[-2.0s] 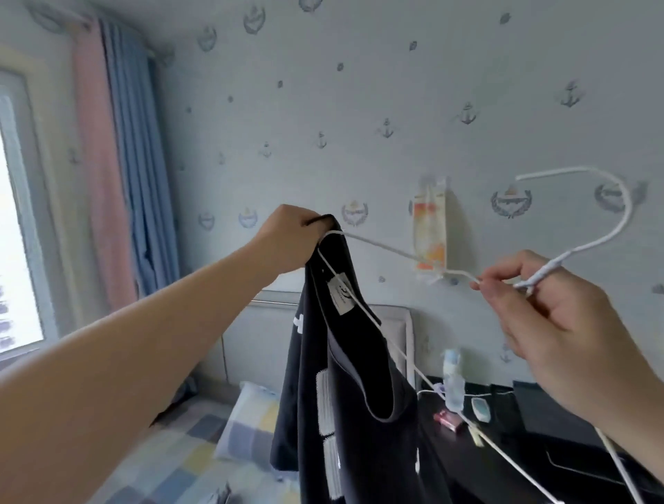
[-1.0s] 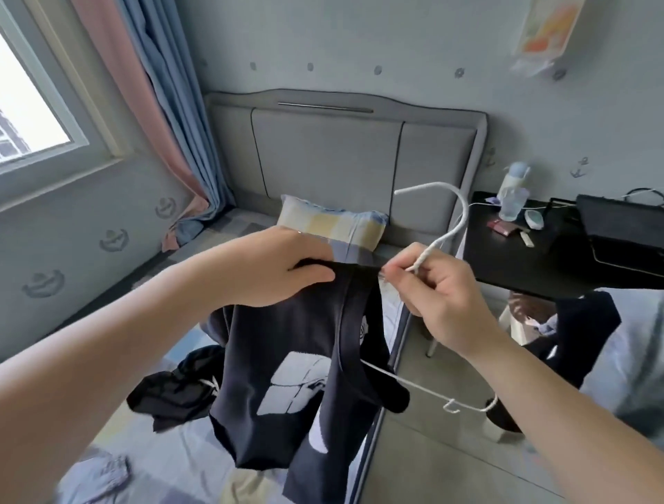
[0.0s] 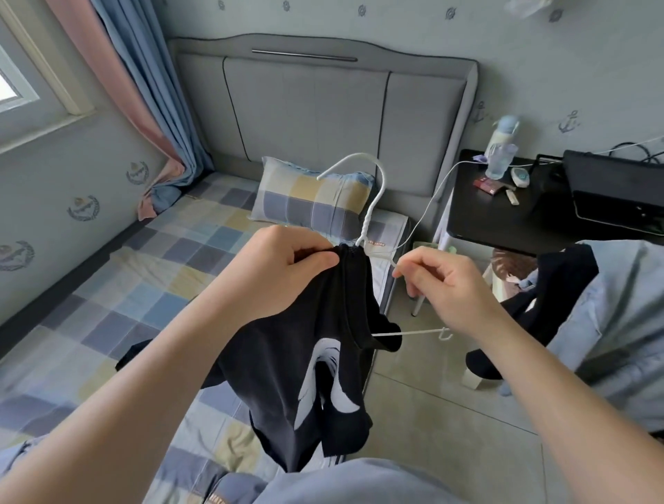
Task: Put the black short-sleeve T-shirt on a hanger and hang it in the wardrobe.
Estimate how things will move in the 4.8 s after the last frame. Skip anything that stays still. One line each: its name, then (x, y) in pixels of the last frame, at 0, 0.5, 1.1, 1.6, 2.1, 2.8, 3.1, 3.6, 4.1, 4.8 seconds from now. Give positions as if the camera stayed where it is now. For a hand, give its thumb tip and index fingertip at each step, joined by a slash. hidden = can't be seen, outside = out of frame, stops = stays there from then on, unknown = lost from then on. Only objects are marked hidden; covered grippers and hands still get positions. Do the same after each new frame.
black short-sleeve T-shirt: (306, 348) (301, 360) (296, 361) (296, 370) (322, 358) (345, 362) (348, 362) (353, 364) (347, 368) (323, 349)
white wire hanger: (361, 255) (335, 243) (308, 259) (282, 284) (344, 287) (381, 275) (374, 282) (369, 288) (367, 286) (304, 259)
left hand: (332, 252)/(340, 260) (313, 256)/(319, 262) (287, 271)/(292, 274) (258, 293)/(267, 295) (296, 300)/(303, 299) (266, 301)/(267, 296) (274, 309)/(276, 307) (292, 307)/(299, 303) (294, 300)/(299, 297) (238, 285)/(244, 273)
right hand: (401, 262)/(392, 275) (339, 321)/(334, 301) (382, 334)/(376, 338) (410, 295)/(406, 302) (349, 284)/(359, 287) (375, 268)/(385, 288) (372, 275)/(378, 290) (366, 283)/(373, 299) (361, 284)/(365, 296) (423, 301)/(429, 298)

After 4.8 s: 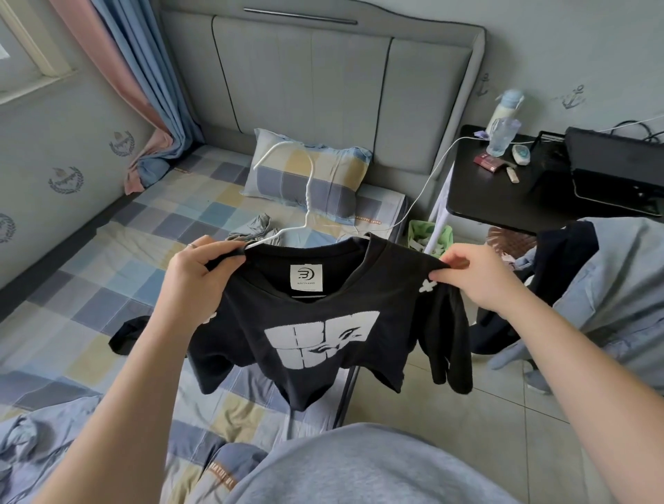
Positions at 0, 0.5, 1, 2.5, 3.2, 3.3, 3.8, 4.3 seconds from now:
black short-sleeve T-shirt: (327, 322) (333, 310) (337, 326) outside outside outside outside hidden
white wire hanger: (307, 231) (306, 212) (358, 233) outside outside hidden hidden hidden
left hand: (238, 257)/(245, 244) (236, 247)/(241, 233) (282, 248)/(289, 234) outside outside outside unknown
right hand: (428, 275)/(434, 272) (437, 264)/(444, 252) (443, 273)/(439, 271) outside outside outside unknown

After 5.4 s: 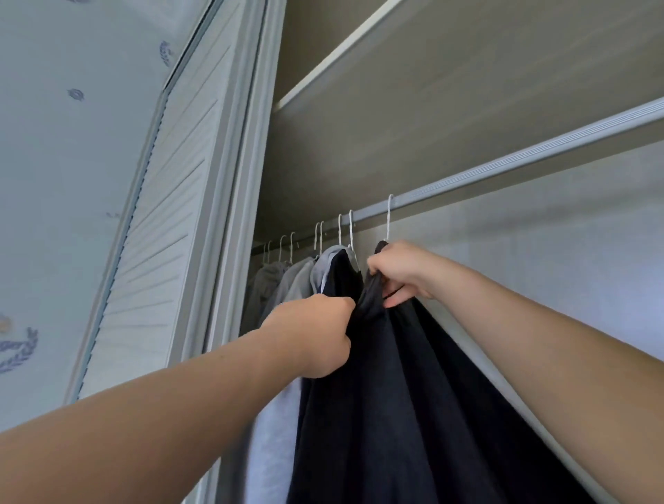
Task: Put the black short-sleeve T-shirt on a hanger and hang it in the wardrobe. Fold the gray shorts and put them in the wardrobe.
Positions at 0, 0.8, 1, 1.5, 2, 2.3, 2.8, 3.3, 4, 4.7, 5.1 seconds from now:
black short-sleeve T-shirt: (405, 400) (325, 432) (326, 503) hidden hidden hidden hidden hidden hidden hidden hidden
white wire hanger: (387, 239) (345, 245) (342, 252) hidden hidden hidden hidden hidden hidden hidden hidden
left hand: (339, 330)/(339, 327) (270, 335)/(272, 324) (153, 377)/(158, 336) unknown
right hand: (374, 273)/(371, 275) (311, 266)/(322, 242) (218, 284)/(247, 236) unknown

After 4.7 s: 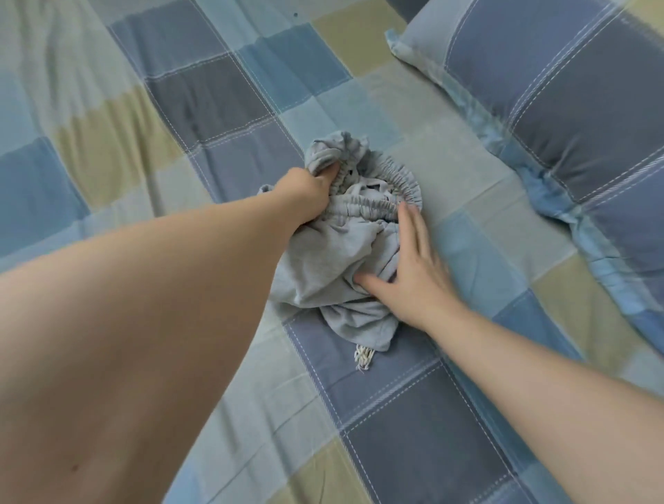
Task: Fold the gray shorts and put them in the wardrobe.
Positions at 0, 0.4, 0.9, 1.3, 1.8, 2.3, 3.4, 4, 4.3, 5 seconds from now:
gray drawstring shorts: (342, 249) (338, 275) (357, 381) hidden hidden hidden hidden hidden hidden hidden
left hand: (335, 163)/(313, 191) (323, 288)/(273, 261) outside/(300, 436) unknown
right hand: (354, 275)/(402, 202) (380, 351)/(391, 341) outside unknown

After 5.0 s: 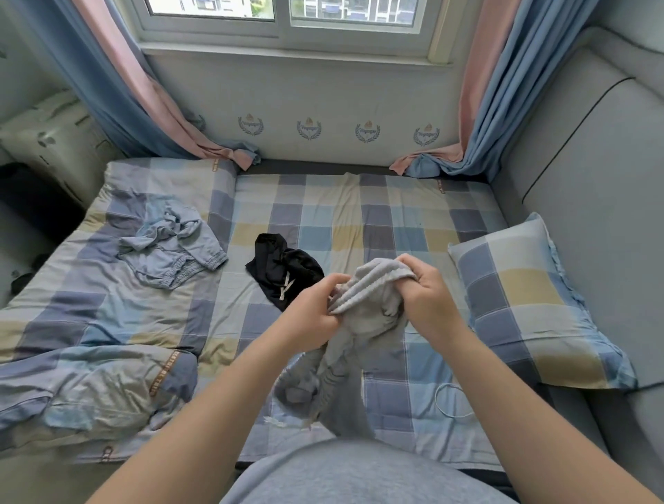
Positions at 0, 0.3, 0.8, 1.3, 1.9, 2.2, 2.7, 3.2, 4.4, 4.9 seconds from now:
gray drawstring shorts: (353, 333) (382, 333) (364, 357) (346, 372) (341, 354) (339, 344) (339, 321) (340, 330) (350, 327) (350, 330)
left hand: (342, 314)/(356, 287) (296, 338)/(306, 332) (301, 296)/(306, 298) (222, 339)/(234, 336) (208, 338)/(214, 333) (231, 309)/(234, 302) (226, 283)/(232, 290) (247, 290)/(264, 292) (329, 280)/(346, 269) (319, 290)/(317, 275)
right hand: (394, 277)/(390, 287) (444, 268)/(422, 261) (424, 327)/(429, 331) (472, 337)/(463, 332) (472, 316)/(466, 313) (445, 293)/(440, 287) (453, 276)/(456, 284) (440, 264)/(442, 275) (400, 285)/(365, 294) (381, 284)/(392, 280)

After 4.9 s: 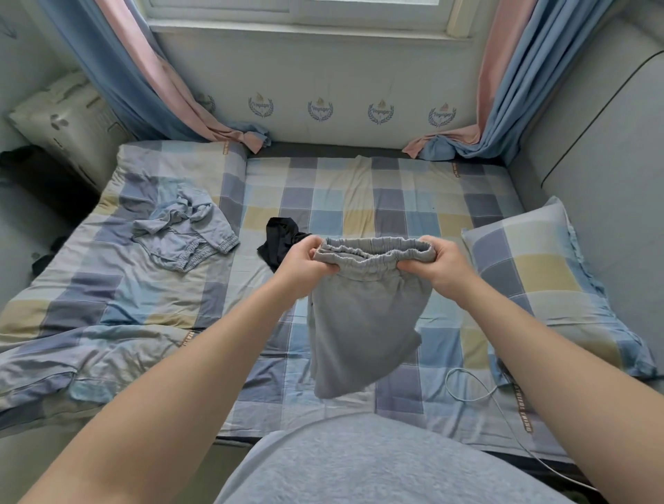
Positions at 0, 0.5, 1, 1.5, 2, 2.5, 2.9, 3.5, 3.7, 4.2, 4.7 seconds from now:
gray drawstring shorts: (366, 312) (377, 288) (346, 385) (345, 390) (346, 372) (346, 374) (337, 395) (268, 407) (282, 417) outside hidden
left hand: (336, 272)/(334, 257) (334, 294)/(336, 283) (302, 455)/(312, 442) (307, 441)/(307, 439) (320, 345)/(319, 348) (329, 370)/(311, 370) (321, 384)/(312, 387) (254, 373)/(247, 369) (267, 375)/(264, 367) outside unknown
right hand: (398, 266)/(410, 263) (402, 299)/(412, 293) (373, 464)/(374, 451) (362, 443)/(363, 436) (365, 340)/(371, 337) (367, 366)/(382, 372) (353, 395)/(360, 396) (302, 407)/(306, 406) (315, 435)/(327, 436) outside unknown

